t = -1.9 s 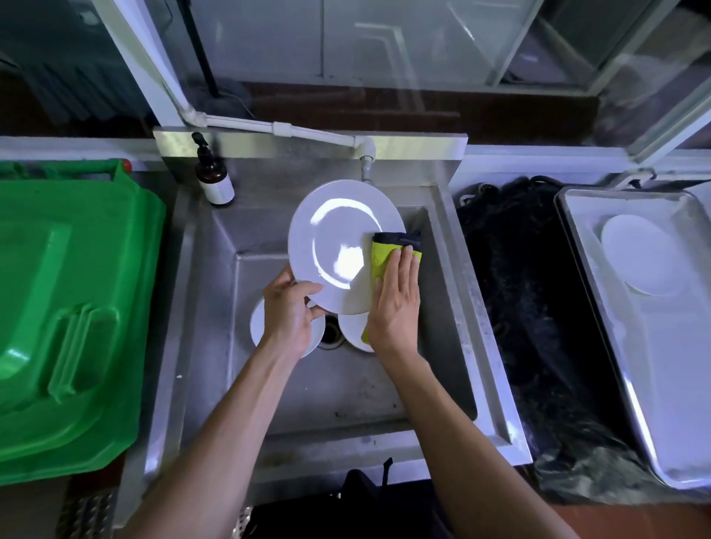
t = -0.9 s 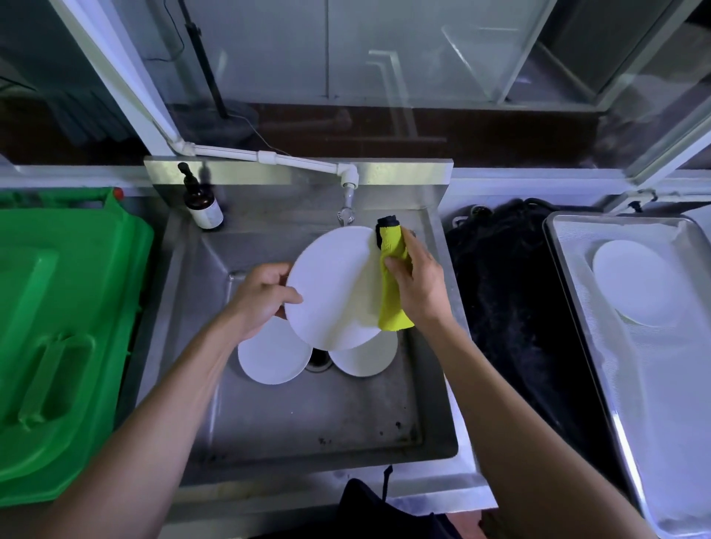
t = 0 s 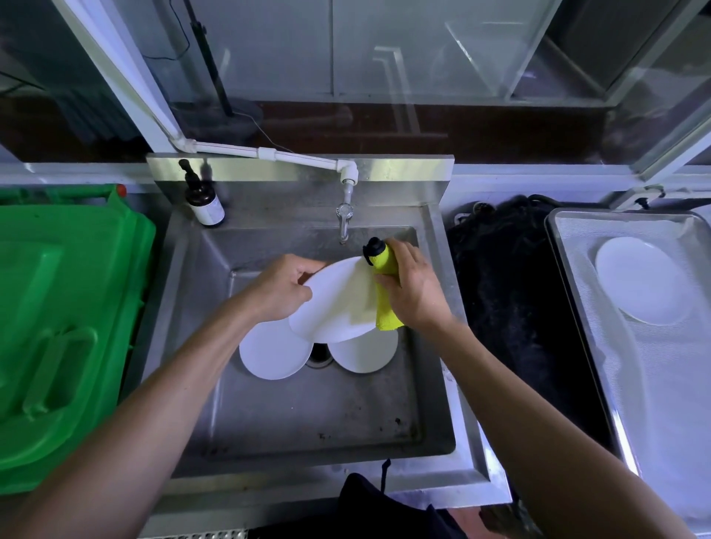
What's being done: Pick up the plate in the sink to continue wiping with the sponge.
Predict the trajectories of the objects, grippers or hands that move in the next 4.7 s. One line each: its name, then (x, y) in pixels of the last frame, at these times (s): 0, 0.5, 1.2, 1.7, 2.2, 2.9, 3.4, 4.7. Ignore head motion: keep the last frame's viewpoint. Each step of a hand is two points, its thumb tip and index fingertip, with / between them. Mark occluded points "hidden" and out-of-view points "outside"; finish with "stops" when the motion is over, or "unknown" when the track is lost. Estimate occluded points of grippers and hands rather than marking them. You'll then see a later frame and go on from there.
white plate: (339, 299) (357, 290) (355, 289) (336, 288) (338, 291) (332, 279) (329, 286) (347, 328)
yellow and black sponge cloth: (384, 281) (397, 272) (402, 293) (393, 311) (347, 290) (346, 298) (380, 283) (311, 300)
left hand: (304, 294)/(345, 276) (322, 302)/(341, 275) (331, 286)/(340, 286) (321, 297)/(322, 285) (321, 303)/(320, 285) (315, 299)/(323, 289) (308, 309)/(311, 289) (323, 342)/(328, 325)
right hand: (383, 277)/(387, 247) (413, 275)/(404, 245) (419, 295)/(409, 269) (399, 307)/(394, 270) (358, 300)/(356, 273) (349, 329)/(359, 293) (387, 289)/(392, 264) (328, 320)/(310, 286)

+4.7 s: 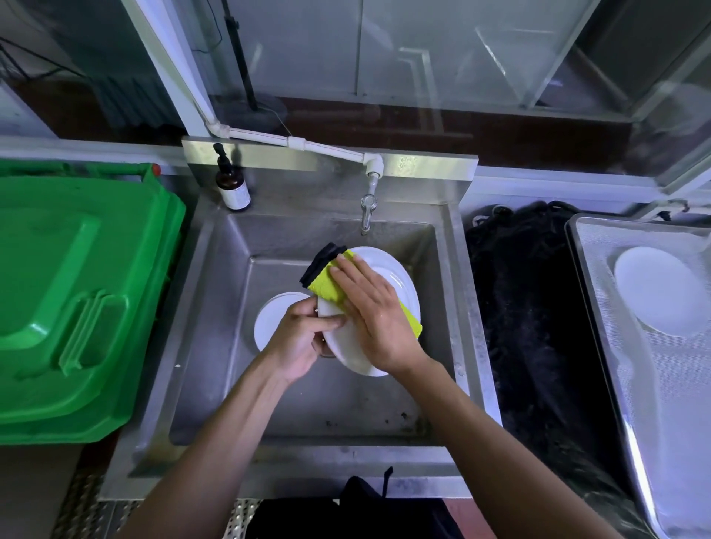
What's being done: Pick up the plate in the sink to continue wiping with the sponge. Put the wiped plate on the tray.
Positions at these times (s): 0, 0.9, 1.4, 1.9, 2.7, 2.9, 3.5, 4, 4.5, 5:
white plate: (369, 310) (336, 281) (327, 266) (337, 263) (380, 305) (399, 308) (567, 280) (667, 285) (685, 303) (669, 292)
yellow and black sponge cloth: (337, 280) (343, 274) (331, 283) (376, 281) (419, 279) (428, 274) (611, 325) outside outside outside
left hand: (346, 321)/(351, 306) (319, 297)/(327, 279) (309, 278)/(320, 265) (316, 277)/(325, 264) (357, 310)/(367, 300) (385, 312)/(396, 303) (545, 286)/(559, 286) (644, 299)/(680, 302) (662, 318)/(686, 319) (622, 322)/(673, 312)
right hand: (351, 301)/(337, 267) (344, 309)/(352, 273) (330, 320)/(341, 282) (376, 302)/(389, 272) (427, 287)/(428, 256) (437, 286)/(441, 257) (623, 331)/(631, 297) outside outside outside

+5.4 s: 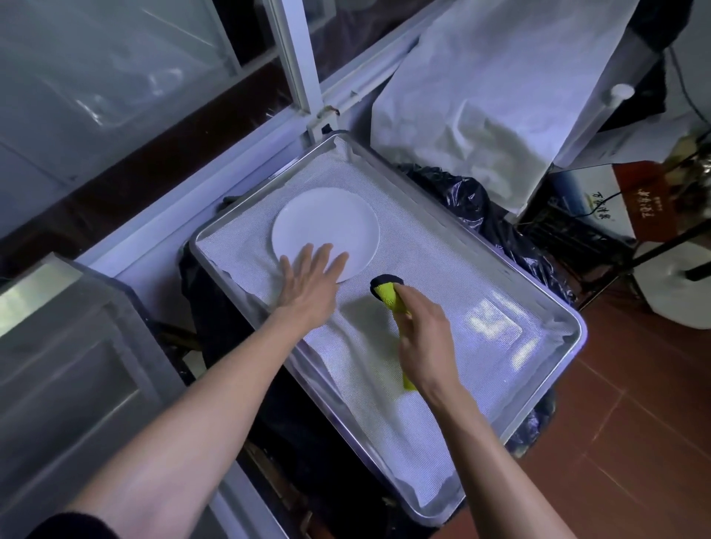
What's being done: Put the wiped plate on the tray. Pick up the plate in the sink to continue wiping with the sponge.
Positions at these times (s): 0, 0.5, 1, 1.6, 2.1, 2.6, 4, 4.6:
white plate: (169, 473) (169, 473) (169, 473) (169, 473) (169, 473) (164, 475) (176, 478) outside
yellow and black sponge cloth: (392, 303) (357, 295) (140, 395) outside (96, 503) (124, 471) (140, 497) outside
left hand: (328, 286)/(342, 249) (308, 310)/(312, 288) (129, 449)/(140, 422) outside outside/(82, 534) (112, 507)/(127, 501) (137, 526)/(141, 504) outside
right hand: (403, 311)/(388, 299) (372, 308)/(348, 286) (166, 397)/(119, 374) outside (104, 495)/(85, 478) (132, 466)/(113, 453) (143, 494)/(133, 475) outside/(46, 527)

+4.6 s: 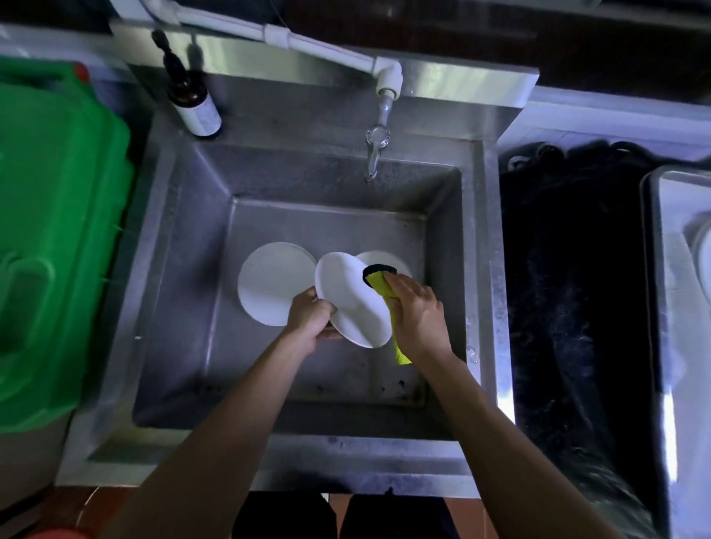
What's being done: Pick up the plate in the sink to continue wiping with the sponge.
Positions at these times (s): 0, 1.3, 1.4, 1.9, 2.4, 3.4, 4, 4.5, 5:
white plate: (353, 300) (379, 287) (377, 287) (359, 262) (355, 246) (343, 270) (336, 244) (327, 234) (323, 245)
yellow and black sponge cloth: (386, 293) (329, 213) (346, 204) (404, 234) (346, 274) (372, 213) (320, 271) (389, 262) (404, 266)
left hand: (332, 312)/(342, 292) (328, 323)/(338, 292) (328, 323)/(337, 291) (325, 312)/(326, 285) (318, 309)/(323, 272) (306, 328)/(314, 290) (303, 316)/(308, 281) (299, 307)/(294, 277) (277, 307)/(280, 279)
right hand: (396, 302)/(386, 273) (358, 249)/(336, 195) (375, 239)/(360, 183) (416, 270)/(422, 224) (366, 323)/(353, 269) (379, 246)/(383, 196) (330, 325)/(328, 264) (385, 289)/(407, 252) (411, 246)/(411, 209)

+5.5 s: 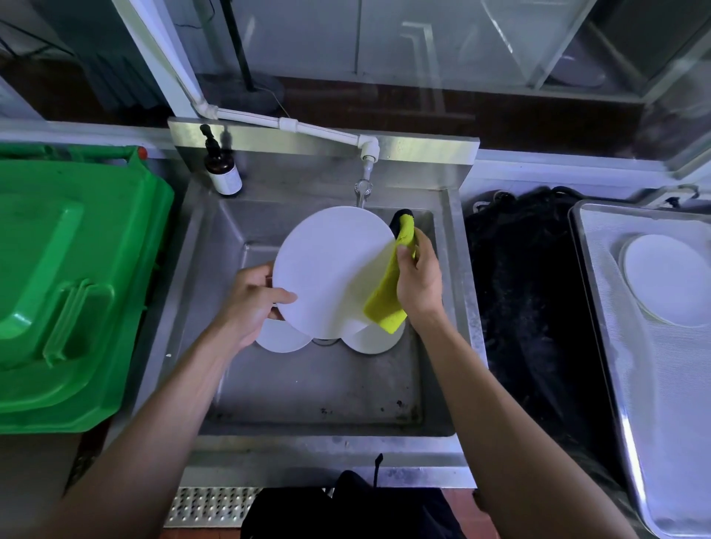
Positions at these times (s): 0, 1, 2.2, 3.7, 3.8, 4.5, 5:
white plate: (336, 272) (335, 282) (355, 271) (334, 259) (327, 261) (287, 266) (298, 262)
yellow and black sponge cloth: (394, 276) (380, 253) (401, 248) (336, 259) (334, 260) (302, 278) (348, 270)
left hand: (293, 299)/(301, 278) (296, 292)/(318, 271) (295, 273)/(340, 303) (324, 270)/(328, 258) (318, 274)/(322, 263) (277, 286)/(284, 275) (286, 284)/(292, 268)
right hand: (405, 247)/(407, 228) (389, 258)/(381, 209) (411, 247)/(409, 222) (351, 275)/(347, 245) (347, 277)/(344, 247) (315, 322)/(310, 273) (350, 287)/(363, 253)

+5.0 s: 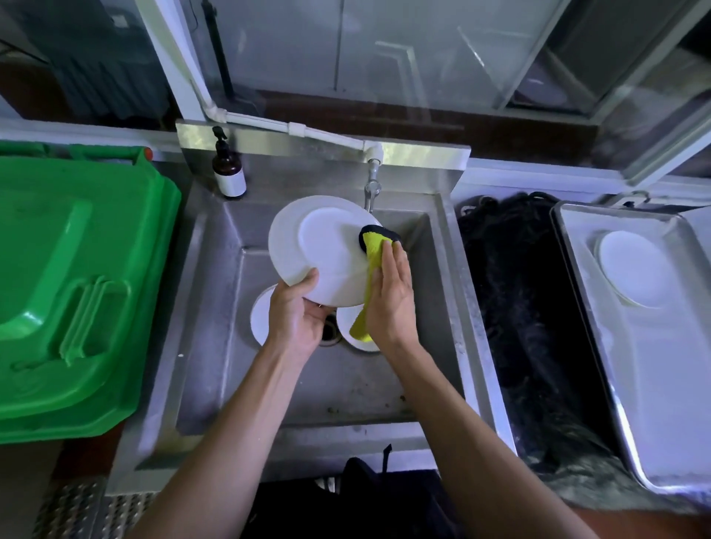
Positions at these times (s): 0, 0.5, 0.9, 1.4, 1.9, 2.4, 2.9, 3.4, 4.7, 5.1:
white plate: (328, 251) (380, 273) (402, 288) (421, 289) (426, 294) (419, 293) (413, 281) (380, 274) (393, 297) (385, 291)
yellow and black sponge cloth: (374, 259) (412, 232) (401, 228) (383, 258) (398, 244) (421, 243) (414, 267) (399, 286) (399, 244) (392, 243)
left hand: (321, 271)/(319, 259) (362, 297)/(365, 278) (389, 306)/(386, 287) (408, 303)/(410, 286) (418, 311)/(411, 295) (415, 315)/(412, 297) (417, 297)/(399, 285) (379, 287)/(378, 281) (380, 312)/(377, 296) (378, 293)/(384, 283)
right hand: (378, 274)/(387, 243) (418, 231)/(410, 217) (413, 241)/(401, 216) (401, 279)/(377, 254) (414, 265)/(400, 236) (431, 260)/(428, 233) (425, 295)/(411, 263) (417, 332)/(398, 285) (408, 257)/(401, 234) (402, 272)/(392, 241)

